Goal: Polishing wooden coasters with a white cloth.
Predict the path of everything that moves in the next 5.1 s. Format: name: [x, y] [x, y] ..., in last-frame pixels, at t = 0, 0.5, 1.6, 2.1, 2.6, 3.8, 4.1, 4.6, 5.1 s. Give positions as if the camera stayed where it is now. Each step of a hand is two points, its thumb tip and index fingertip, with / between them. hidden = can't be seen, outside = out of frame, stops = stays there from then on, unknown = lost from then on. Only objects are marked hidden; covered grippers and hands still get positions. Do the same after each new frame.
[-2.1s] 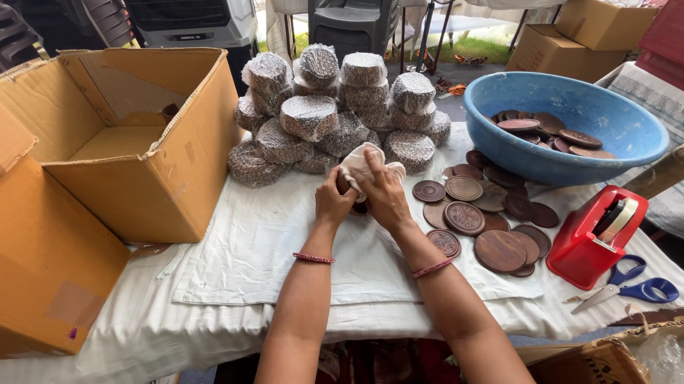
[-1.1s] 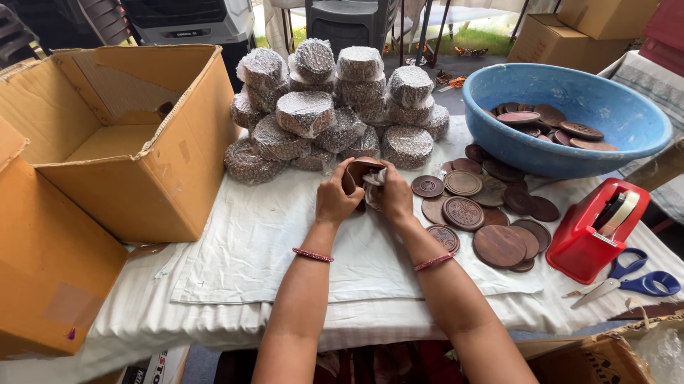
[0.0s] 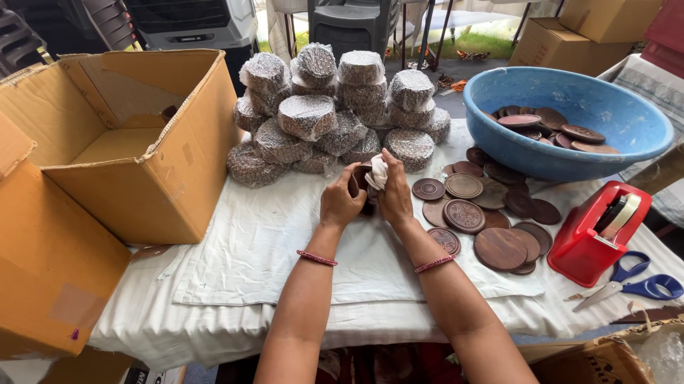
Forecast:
white polishing cloth: [376, 175] [378, 175] [375, 176] [380, 185] [381, 177] [381, 183] [379, 176] [369, 165] [358, 182]
left hand: [360, 189]/[357, 162] [361, 189]/[358, 161] [361, 188]/[358, 160] [357, 187]/[353, 160] [358, 187]/[354, 160] [358, 186]/[353, 160] [359, 187]/[356, 161] [363, 178]/[347, 164] [349, 171]/[354, 163]
right hand: [384, 181]/[385, 148] [382, 181]/[384, 155] [379, 182]/[379, 156] [385, 183]/[389, 170] [389, 184]/[387, 160] [385, 184]/[389, 171] [386, 182]/[385, 159] [375, 179]/[378, 153] [363, 193]/[361, 179]

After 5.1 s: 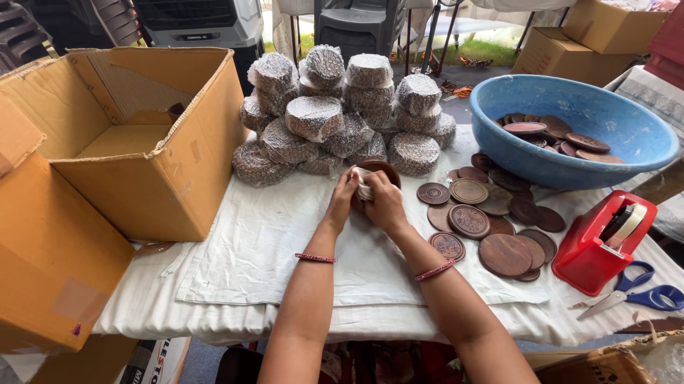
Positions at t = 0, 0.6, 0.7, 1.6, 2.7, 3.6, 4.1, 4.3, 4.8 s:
round wooden coaster holder: [374, 181] [369, 182] [366, 182] [352, 187] [355, 189] [362, 184] stops
white polishing cloth: [362, 183] [363, 182] [363, 179] [385, 179] [380, 180] [361, 211] [367, 184] [372, 188] [364, 189]
right hand: [367, 195]/[365, 180] [359, 200]/[355, 184] [358, 199]/[354, 181] [355, 200]/[361, 171] [359, 201]/[349, 178] [355, 207]/[348, 195] [349, 207]/[345, 182] [361, 201]/[365, 184] [358, 212]/[349, 208]

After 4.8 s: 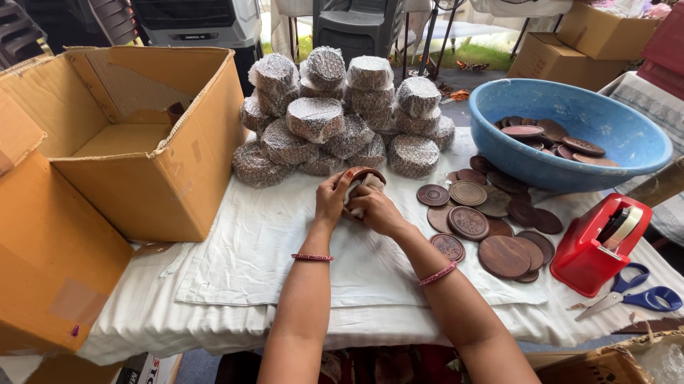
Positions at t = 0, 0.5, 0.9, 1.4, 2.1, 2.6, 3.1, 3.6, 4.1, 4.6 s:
round wooden coaster holder: [362, 188] [360, 192] [362, 190] [360, 186] [361, 186] [363, 186] [359, 199] [363, 197] [367, 195] [366, 204]
white polishing cloth: [363, 190] [372, 180] [373, 192] [361, 193] [371, 190] [361, 206] [371, 165] [383, 175] [383, 184] [376, 168]
left hand: [349, 172]/[353, 173] [349, 173]/[354, 172] [357, 176]/[354, 173] [351, 173]/[350, 171] [343, 172]/[351, 172] [349, 174]/[350, 172] [353, 177]/[349, 171] [356, 179]/[355, 173] [377, 197]/[363, 172] [369, 196]/[365, 187]
right hand: [357, 213]/[348, 209] [357, 202]/[351, 184] [361, 206]/[368, 193] [362, 194]/[359, 174] [360, 205]/[368, 199] [361, 187]/[355, 188] [361, 186]/[358, 163] [385, 180]/[382, 162] [385, 187]/[388, 168] [369, 186]/[362, 172]

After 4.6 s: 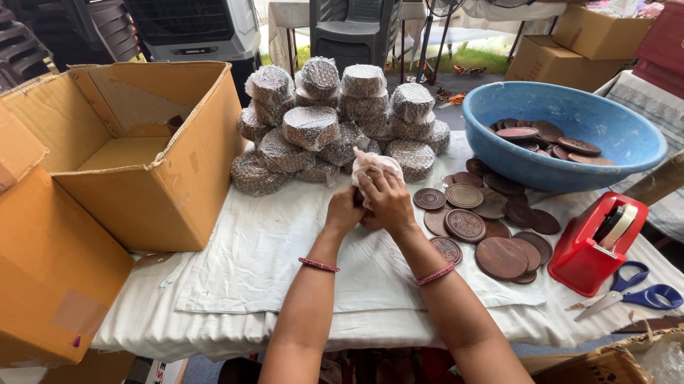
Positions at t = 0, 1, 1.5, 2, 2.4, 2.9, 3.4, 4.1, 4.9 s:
round wooden coaster holder: [366, 206] [372, 202] [371, 200] [368, 199] [375, 196] [370, 201] [372, 199] [373, 196] [365, 196]
white polishing cloth: [374, 170] [388, 182] [386, 177] [391, 168] [387, 185] [380, 180] [381, 181] [384, 183] [383, 189]
left hand: [369, 198]/[364, 190] [365, 202]/[368, 178] [368, 201]/[366, 178] [369, 204]/[361, 163] [372, 199]/[367, 166] [371, 199]/[367, 169] [370, 194]/[365, 169] [363, 200]/[368, 169] [362, 201]/[359, 175]
right hand: [368, 188]/[360, 174] [388, 187]/[387, 168] [381, 186]/[381, 165] [379, 183]/[371, 165] [392, 186]/[392, 169] [384, 182]/[379, 168] [386, 185]/[387, 168] [389, 187]/[389, 163] [387, 189]/[389, 177]

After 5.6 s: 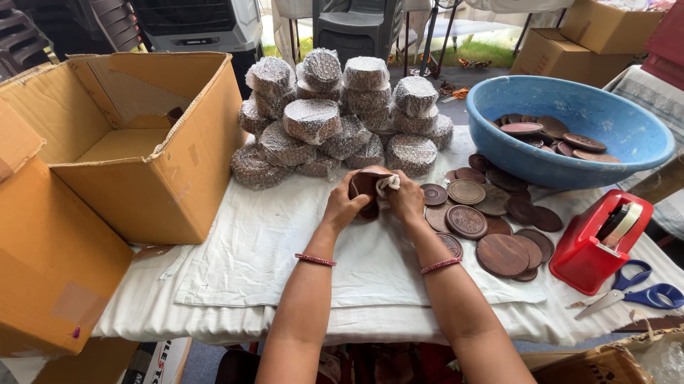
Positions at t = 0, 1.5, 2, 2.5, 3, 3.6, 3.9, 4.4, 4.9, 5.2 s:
white polishing cloth: [387, 186] [377, 182] [373, 180] [380, 184] [372, 181] [376, 191] [379, 182] [374, 180] [376, 175] [374, 181]
left hand: [366, 196]/[362, 172] [371, 194]/[369, 178] [362, 190]/[360, 164] [356, 185]/[356, 167] [365, 191]/[363, 163] [355, 183]/[348, 161] [358, 186]/[349, 160] [355, 185]/[353, 171] [361, 187]/[358, 171] [362, 184]/[359, 172]
right hand: [388, 183]/[391, 175] [373, 182]/[376, 161] [378, 181]/[380, 158] [382, 182]/[384, 166] [381, 178]/[375, 159] [377, 190]/[387, 182] [382, 183]/[389, 160] [379, 178]/[381, 160] [377, 176]/[371, 160] [376, 179]/[379, 162]

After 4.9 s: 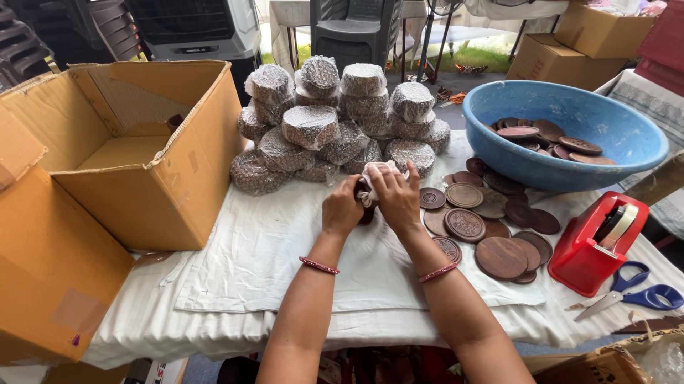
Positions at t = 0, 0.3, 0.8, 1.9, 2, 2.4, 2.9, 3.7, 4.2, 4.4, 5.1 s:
round wooden coaster holder: [364, 201] [366, 201] [370, 191] [351, 194] [350, 194] [360, 194] [363, 189] [365, 198] [361, 204] stops
white polishing cloth: [376, 179] [374, 186] [388, 181] [371, 177] [373, 175] [401, 182] [345, 202] [384, 189] [366, 181] [364, 181] [360, 182]
left hand: [362, 192]/[358, 176] [363, 189]/[359, 176] [354, 185]/[340, 181] [333, 179]/[352, 179] [333, 180]/[356, 178] [330, 181]/[345, 179] [334, 180]/[349, 181] [371, 196]/[363, 183] [350, 181]/[366, 180] [339, 175]/[366, 179] [329, 174]/[365, 178]
right hand: [377, 181]/[371, 164] [377, 183]/[380, 167] [390, 183]/[394, 163] [346, 208]/[352, 176] [340, 206]/[348, 174] [417, 168]/[399, 170] [350, 206]/[349, 192] [389, 177]/[388, 172] [374, 183]/[373, 165] [369, 185]/[374, 164] [364, 187]/[369, 167]

